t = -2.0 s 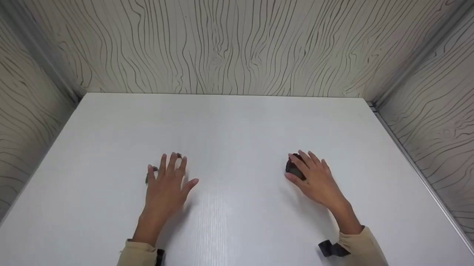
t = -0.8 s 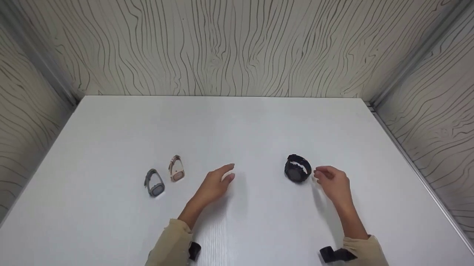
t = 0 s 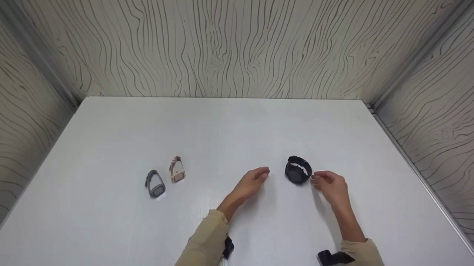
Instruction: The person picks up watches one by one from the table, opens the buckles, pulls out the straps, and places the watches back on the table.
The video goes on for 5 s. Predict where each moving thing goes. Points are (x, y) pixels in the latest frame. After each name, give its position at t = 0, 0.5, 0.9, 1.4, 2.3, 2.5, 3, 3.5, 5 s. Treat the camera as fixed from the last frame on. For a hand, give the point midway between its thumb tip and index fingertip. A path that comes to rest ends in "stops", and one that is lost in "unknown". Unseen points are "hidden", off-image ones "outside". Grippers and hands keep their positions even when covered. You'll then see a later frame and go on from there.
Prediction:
black digital watch: (297, 173) (297, 173) (297, 173) (297, 173) (292, 175) (290, 177) (291, 174) (281, 167) (249, 178)
left hand: (274, 178) (287, 177) (290, 177) (291, 176) (285, 178) (285, 182) (284, 174) (274, 165) (242, 173)
right hand: (321, 181) (320, 182) (320, 182) (320, 182) (314, 181) (312, 181) (313, 178) (305, 170) (271, 172)

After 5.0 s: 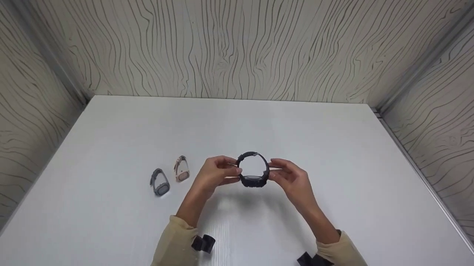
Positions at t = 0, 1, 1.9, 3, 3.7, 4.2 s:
left hand: (246, 174) (246, 179) (248, 181) (256, 176) stops
right hand: (274, 174) (268, 181) (260, 177) (257, 178) stops

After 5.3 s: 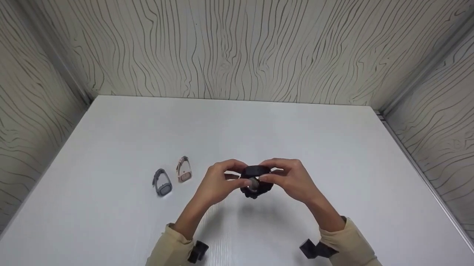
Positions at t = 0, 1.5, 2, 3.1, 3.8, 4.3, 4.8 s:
left hand: (256, 181) (257, 186) (256, 186) (262, 183) (266, 179) stops
right hand: (263, 179) (271, 178) stops

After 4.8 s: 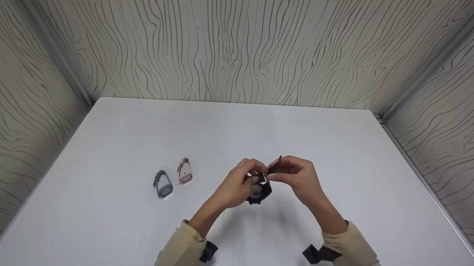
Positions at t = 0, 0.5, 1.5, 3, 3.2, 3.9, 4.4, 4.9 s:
left hand: (266, 182) (265, 181) (259, 181) stops

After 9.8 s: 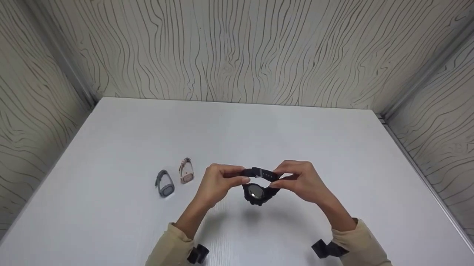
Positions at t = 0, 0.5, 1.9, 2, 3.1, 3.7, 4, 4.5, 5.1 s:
black digital watch: (256, 192) (257, 189) (255, 194) (254, 195) (254, 193) (254, 193) (260, 189) (278, 185) (281, 185)
left hand: (254, 181) (256, 181) (247, 177) (247, 178) (243, 178) (243, 179) (248, 175) (263, 170) (265, 171)
right hand: (277, 188) (272, 185) (276, 186) (275, 187) (274, 183) (273, 184) (280, 179) (296, 178) (298, 182)

